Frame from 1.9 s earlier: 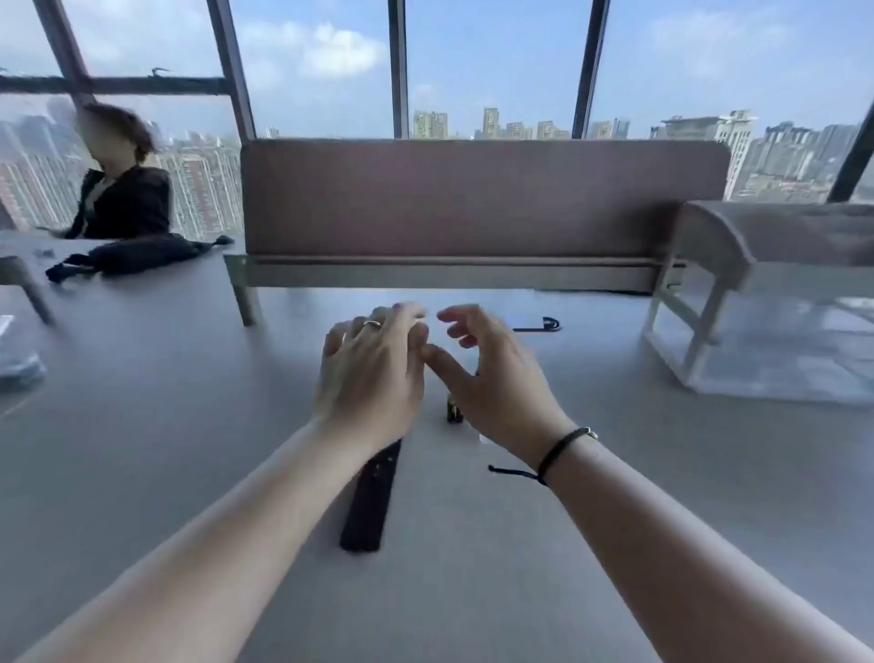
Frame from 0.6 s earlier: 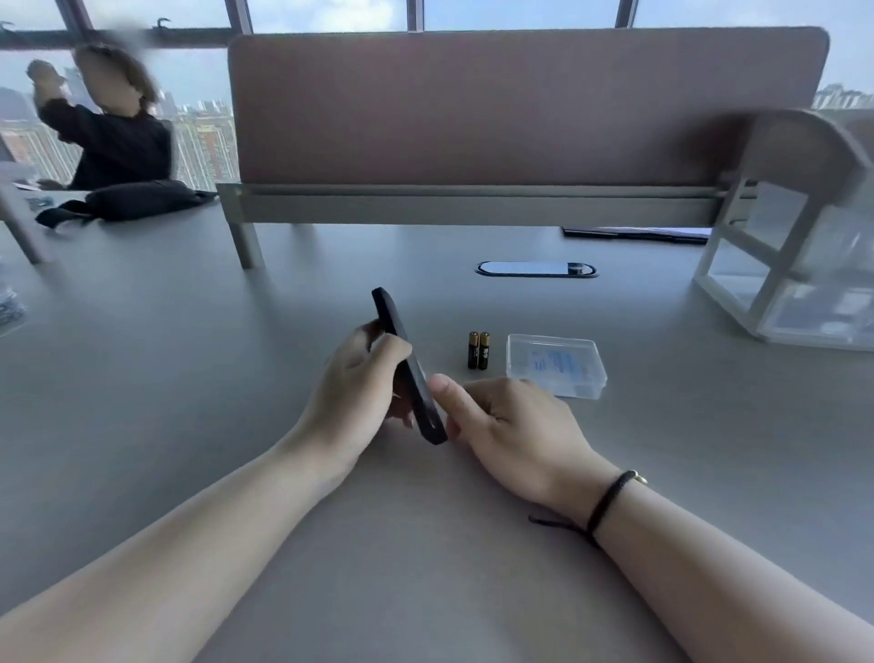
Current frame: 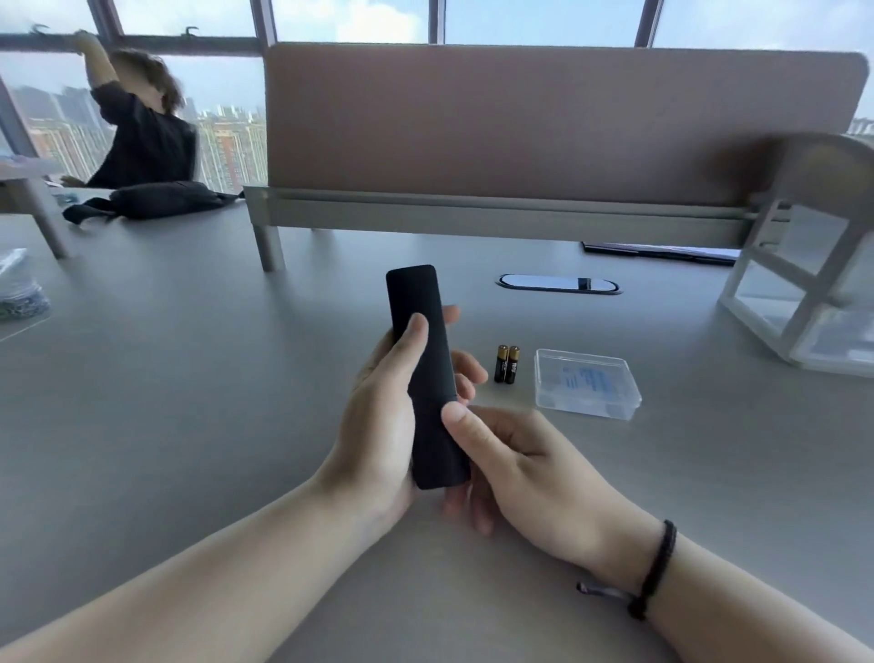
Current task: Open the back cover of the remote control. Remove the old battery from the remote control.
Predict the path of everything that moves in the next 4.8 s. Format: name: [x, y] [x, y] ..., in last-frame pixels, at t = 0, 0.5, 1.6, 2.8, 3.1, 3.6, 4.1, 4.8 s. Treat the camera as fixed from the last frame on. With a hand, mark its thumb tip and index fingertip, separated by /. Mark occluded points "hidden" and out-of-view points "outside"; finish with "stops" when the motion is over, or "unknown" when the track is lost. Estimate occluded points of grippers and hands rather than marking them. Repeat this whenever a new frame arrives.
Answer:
black remote control: [427, 377] [468, 363] [475, 372] [358, 322] [387, 324] [415, 344] [442, 359] [458, 385]
black battery cover: [438, 454] [472, 434] [482, 441] [432, 425] [436, 430] [435, 442] stops
purple and silver battery: hidden hidden hidden hidden [388, 377] [412, 393] [436, 414] [445, 436]
purple and silver battery: hidden hidden hidden hidden [404, 377] [429, 392] [451, 412] [458, 435]
left hand: [423, 318]/[466, 320] [468, 343]/[513, 391] [470, 348]/[520, 349] [363, 316]/[381, 322] [368, 289]/[429, 305] [403, 306]/[465, 319] [432, 323]/[490, 342] [454, 341]/[501, 374]
right hand: [445, 404]/[456, 474] [469, 384]/[483, 462] [475, 374]/[474, 465] [442, 457]/[453, 446] [447, 447]/[458, 435] [458, 426]/[458, 415] [447, 444]/[448, 402] [453, 461]/[446, 418]

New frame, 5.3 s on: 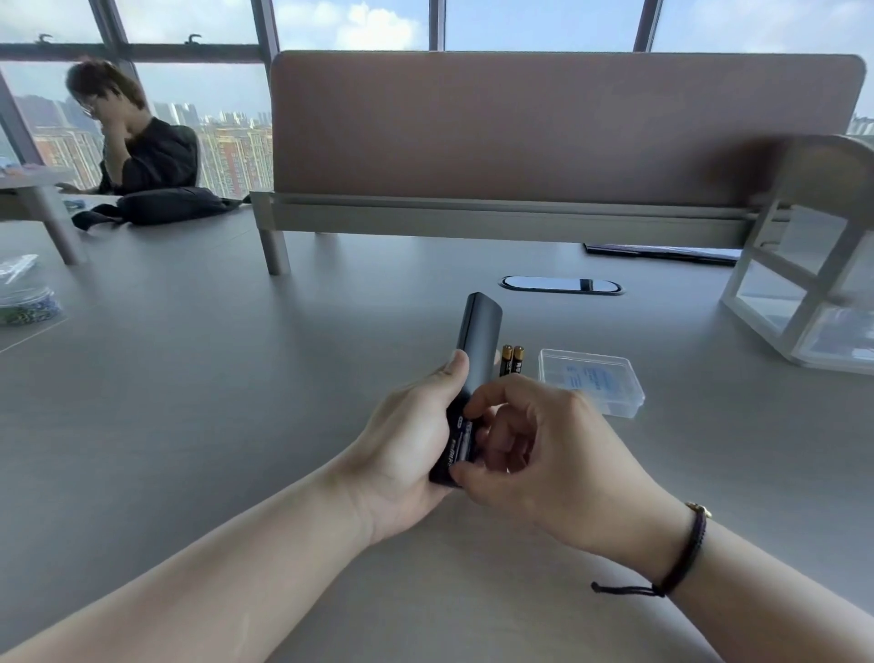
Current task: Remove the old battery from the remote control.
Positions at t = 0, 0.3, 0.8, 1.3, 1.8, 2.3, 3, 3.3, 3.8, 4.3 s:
black remote control: [468, 388] [466, 384] [457, 372] [437, 363] [411, 353] [445, 368] [444, 379] stops
purple and silver battery: [456, 443] [455, 444] [469, 426] [488, 431] [497, 482] stops
purple and silver battery: [467, 443] [460, 435] [450, 423] [439, 411] [421, 402] [448, 421] stops
left hand: [467, 353]/[503, 385] [460, 349]/[504, 367] [457, 340]/[500, 347] [434, 329]/[476, 333] [404, 311]/[452, 315] [443, 320]/[495, 336] [443, 328]/[490, 342] [439, 325]/[486, 344] [441, 329]/[491, 347] [435, 324]/[479, 344]
right hand: [458, 471]/[466, 426] [453, 433]/[487, 431] [451, 454]/[463, 407] [484, 457]/[479, 419] [480, 436]/[488, 436] [459, 455]/[456, 413] [474, 448]/[476, 460] [473, 444]/[461, 459] [474, 446]/[451, 447] [471, 447]/[463, 459]

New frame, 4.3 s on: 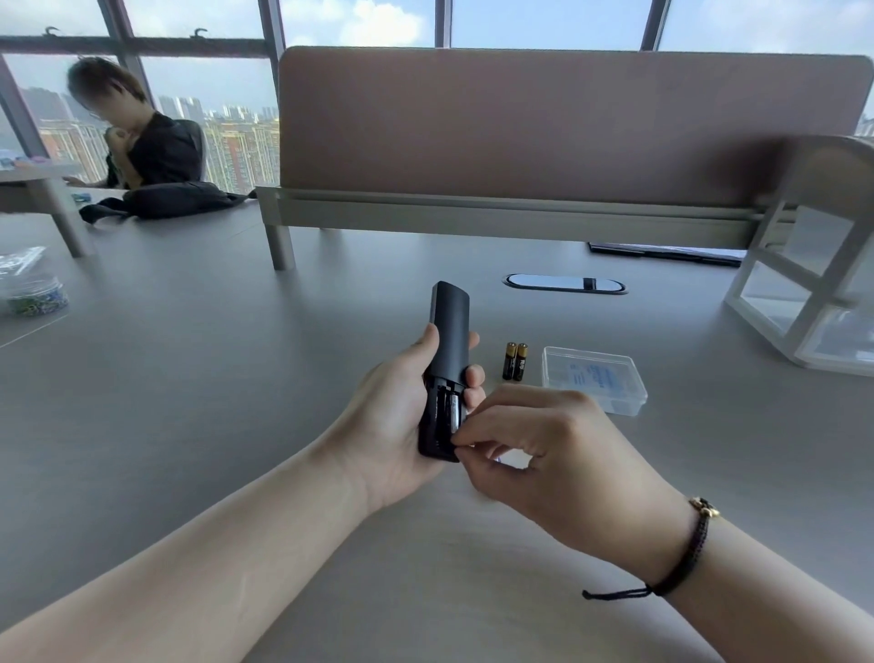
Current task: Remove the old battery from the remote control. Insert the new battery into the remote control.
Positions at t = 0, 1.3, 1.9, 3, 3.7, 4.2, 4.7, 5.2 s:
black remote control: [445, 372] [433, 362] [416, 356] [414, 352] [413, 354] [413, 352] [425, 362] [436, 369]
purple and silver battery: [453, 417] [508, 386] [524, 469] [507, 462] [505, 469] stops
black and gold battery: [509, 361] [509, 361] [509, 361] [509, 361] [509, 361] [502, 361] [492, 362] [491, 356]
black and gold battery: [520, 361] [520, 361] [520, 361] [520, 361] hidden hidden [501, 379] [494, 375]
clear plastic box: [594, 379] [594, 379] [594, 379] [594, 379] [580, 396] hidden hidden hidden
left hand: [440, 320]/[484, 341] [426, 319]/[471, 332] [409, 317]/[451, 327] [407, 306]/[455, 316] [395, 304]/[454, 316] [391, 300]/[450, 313] [414, 304]/[464, 322] [476, 354]/[485, 332]
right hand: [475, 442]/[467, 453] [520, 360]/[511, 370] [511, 427]/[509, 450] [478, 502]/[480, 448] [494, 356]/[505, 335] [493, 368]/[496, 371] [507, 362]/[497, 365] [504, 361]/[501, 356]

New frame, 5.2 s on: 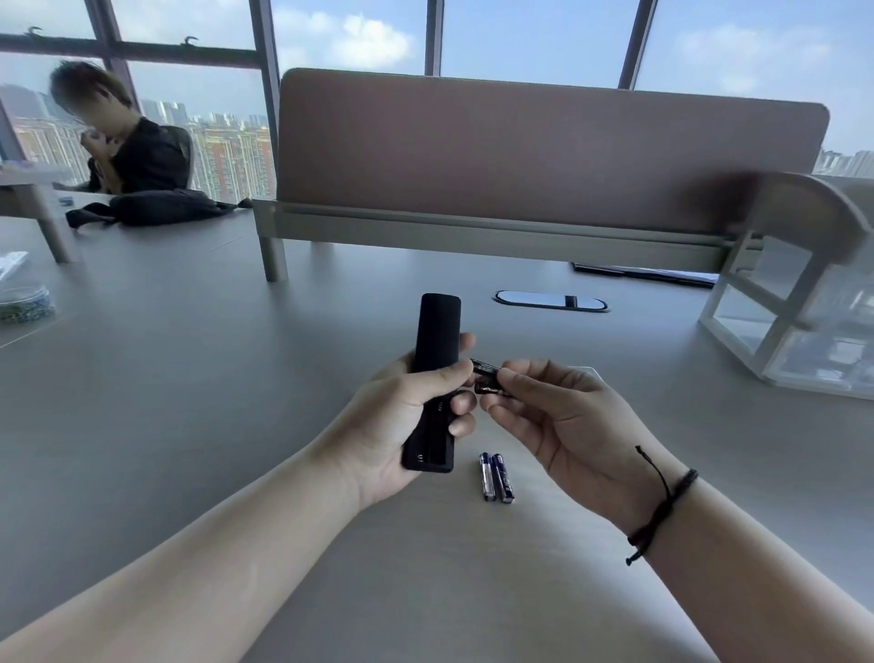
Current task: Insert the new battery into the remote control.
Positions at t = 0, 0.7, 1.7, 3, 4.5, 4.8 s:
black and gold battery: [489, 372] [452, 405] [437, 419] [424, 415] stops
black and gold battery: [492, 390] [471, 415] [481, 427] [464, 409] [438, 416] [436, 416]
left hand: [474, 369]/[481, 348] [432, 331]/[474, 347] [436, 325]/[482, 337] [415, 316]/[464, 325] stops
right hand: [500, 377]/[497, 371] [471, 399]/[465, 387] [441, 434]/[432, 404] [448, 425]/[449, 396] [430, 446]/[431, 425] [431, 440]/[480, 428]

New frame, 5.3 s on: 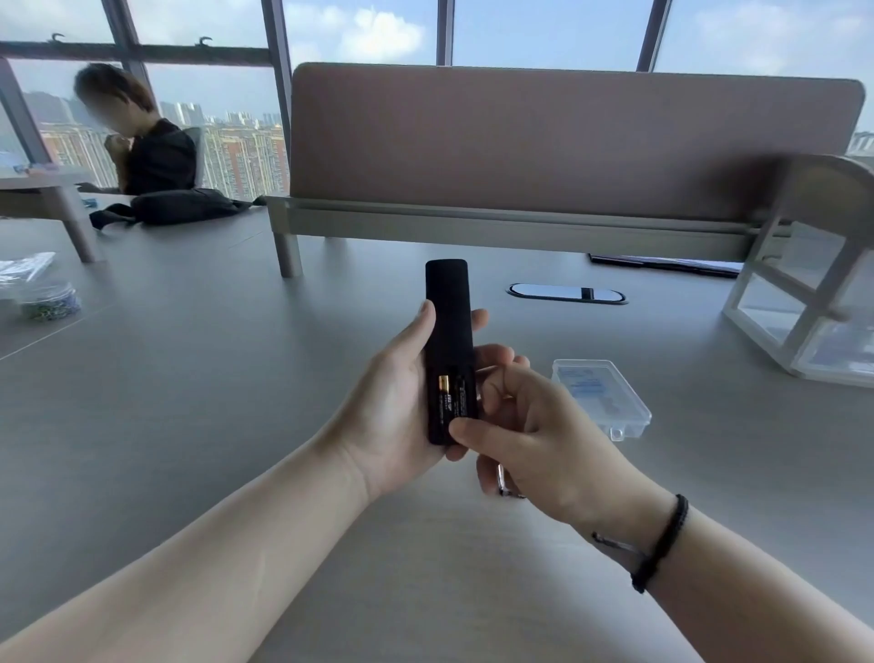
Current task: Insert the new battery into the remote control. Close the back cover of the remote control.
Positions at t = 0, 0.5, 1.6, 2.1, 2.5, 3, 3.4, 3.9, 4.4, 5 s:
black remote control: [451, 351] [382, 314] [406, 347] [397, 350] [405, 355] [422, 345] [456, 337] [469, 344] stops
black battery cover: hidden [398, 407] [464, 402] [481, 370] [491, 374] [474, 401] [485, 398] [491, 392] [485, 405] [477, 401]
black and gold battery: [445, 399] hidden hidden [412, 406] [419, 395] [431, 391] [450, 385] [466, 386] hidden hidden
black and gold battery: [462, 401] hidden [421, 412] [424, 402] [436, 397] [443, 388] hidden hidden hidden hidden
left hand: [435, 300]/[494, 319] [407, 323]/[391, 330] [480, 359]/[437, 348] [465, 345]/[429, 340] [411, 300]/[436, 348] [397, 294]/[479, 327] [450, 323]/[492, 341] [469, 329]/[509, 361] [491, 379]/[514, 365] [481, 370]/[506, 354]
right hand: [458, 424]/[497, 419] [481, 377]/[501, 388] [470, 392]/[474, 403] [493, 383]/[506, 384] [493, 385]/[496, 370] [474, 401]/[466, 393] [480, 390]/[491, 375] [491, 377]/[504, 364] [483, 387]/[497, 375] [481, 390]/[501, 369]

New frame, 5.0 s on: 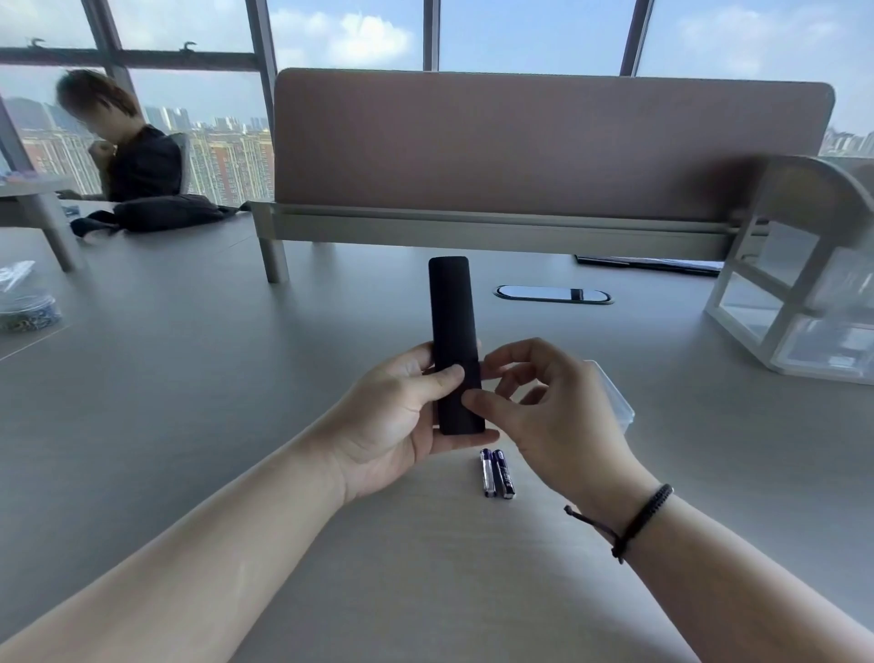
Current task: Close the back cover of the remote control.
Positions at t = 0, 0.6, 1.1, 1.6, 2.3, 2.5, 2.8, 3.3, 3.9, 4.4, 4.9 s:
black remote control: [456, 346] [450, 345] [453, 349] [454, 340] [463, 336] [462, 341] [443, 350] [459, 400] [465, 404] [468, 399] [471, 400]
black battery cover: [462, 403] [451, 401] [450, 403] [453, 397] [441, 389] [446, 397] hidden hidden hidden hidden hidden
left hand: [465, 373]/[490, 356] [465, 370]/[490, 360] [464, 368]/[482, 377] [465, 361]/[488, 369] [440, 334]/[489, 363] [454, 342]/[489, 359] [464, 358]/[468, 358] [478, 357]/[502, 375] [479, 373]/[505, 376] [475, 370]/[516, 369] [481, 389]/[513, 377]
right hand: [465, 393]/[484, 371] [441, 435]/[454, 342] [436, 432]/[454, 355] [443, 427]/[458, 345] [443, 426]/[467, 339] [446, 419]/[468, 337] [465, 394]/[468, 340] [495, 358]/[480, 359] [493, 358]/[478, 360] [489, 377]/[477, 350] [489, 381]/[476, 351]

